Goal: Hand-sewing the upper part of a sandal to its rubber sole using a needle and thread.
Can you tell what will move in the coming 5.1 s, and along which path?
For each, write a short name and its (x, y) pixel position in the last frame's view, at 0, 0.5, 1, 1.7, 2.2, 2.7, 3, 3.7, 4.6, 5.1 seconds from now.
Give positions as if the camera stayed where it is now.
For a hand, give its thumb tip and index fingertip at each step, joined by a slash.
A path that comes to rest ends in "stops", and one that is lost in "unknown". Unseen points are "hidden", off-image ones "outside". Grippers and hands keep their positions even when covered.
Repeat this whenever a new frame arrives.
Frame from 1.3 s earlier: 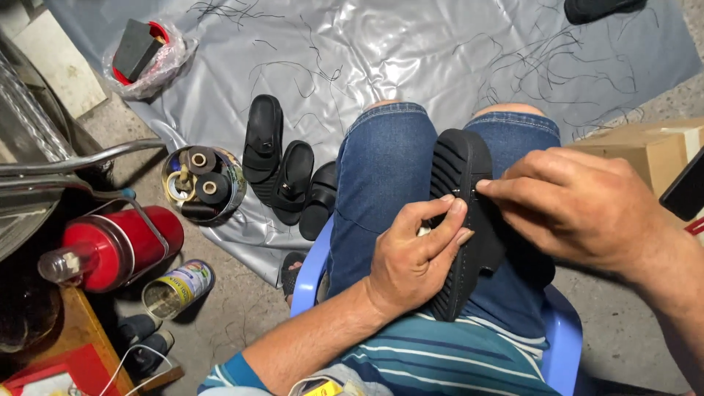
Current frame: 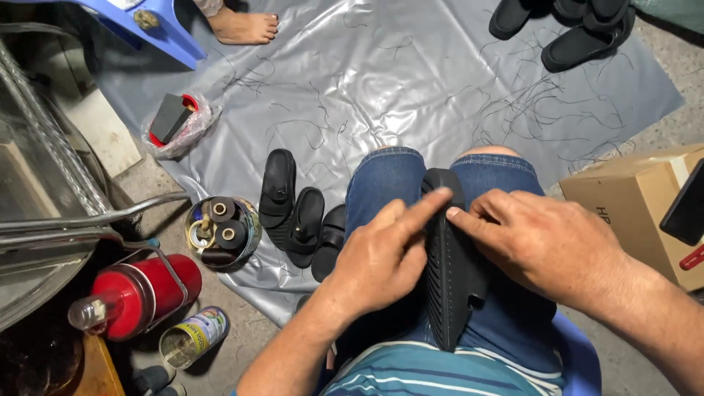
metal sewing awl needle: hidden hidden (492, 209) (463, 243) (480, 231) (469, 226) (463, 223) (449, 218) (454, 222) (448, 217)
black sewing thread: hidden hidden (471, 218) (467, 262) (456, 231) (451, 212) (447, 205) (435, 223) (426, 231) (422, 235)
left hand: (416, 244)/(439, 191) (419, 241)/(452, 199) (457, 233)/(462, 221) (453, 277)/(454, 269) (417, 252)/(423, 222) (427, 258)/(433, 213) (377, 235)/(395, 228) (439, 250)/(427, 225) (442, 251)/(435, 232) (402, 253)/(405, 242)
right hand: (485, 244)/(455, 213) (511, 255)/(468, 217) (541, 242)/(497, 207) (477, 252)/(482, 241) (488, 230)/(487, 208) (470, 213)/(466, 207) (490, 242)/(474, 201) (497, 232)/(451, 213) (497, 234)/(459, 216) (485, 236)/(463, 214)

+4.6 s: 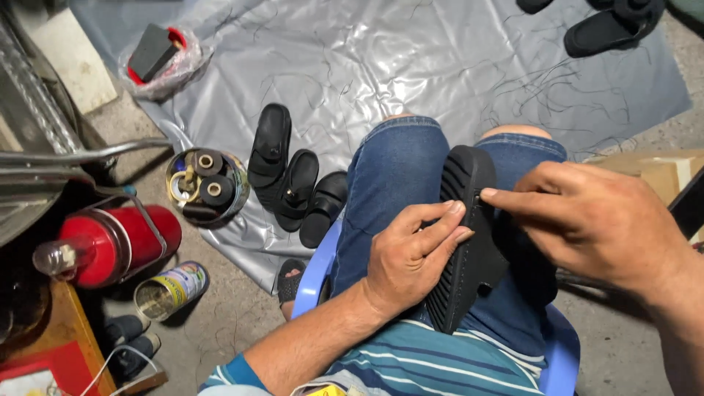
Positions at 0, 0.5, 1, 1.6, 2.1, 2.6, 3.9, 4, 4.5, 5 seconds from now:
black rubber sandal: (466, 240) (466, 234) (470, 239) (485, 252) (487, 245) (484, 247) (472, 243) (471, 244) (467, 231) (479, 241)
metal sewing awl needle: (479, 199) (474, 194) (471, 195) (529, 187) (527, 198) (646, 114) (482, 189) (481, 191) (479, 187) (488, 189)
black sewing thread: (449, 206) (443, 210) (457, 194) (519, 194) (492, 216) (494, 193) hidden hidden (363, 216) (463, 201)
left hand: (463, 230)/(461, 208) (419, 227)/(423, 216) (444, 204)/(443, 176) (506, 232)/(509, 171) (471, 223)/(477, 214) (452, 228)/(460, 211) (467, 234)/(458, 202) (467, 233)/(461, 207) (464, 228)/(465, 206) (411, 224)/(415, 221)
right hand: (524, 216)/(486, 193) (512, 218)/(492, 192) (509, 217)/(486, 191) (587, 220)/(544, 176) (519, 207)/(520, 207) (593, 150)/(581, 164) (536, 205)/(489, 184) (531, 208)/(489, 186) (513, 200)/(486, 182) (513, 207)/(494, 185)

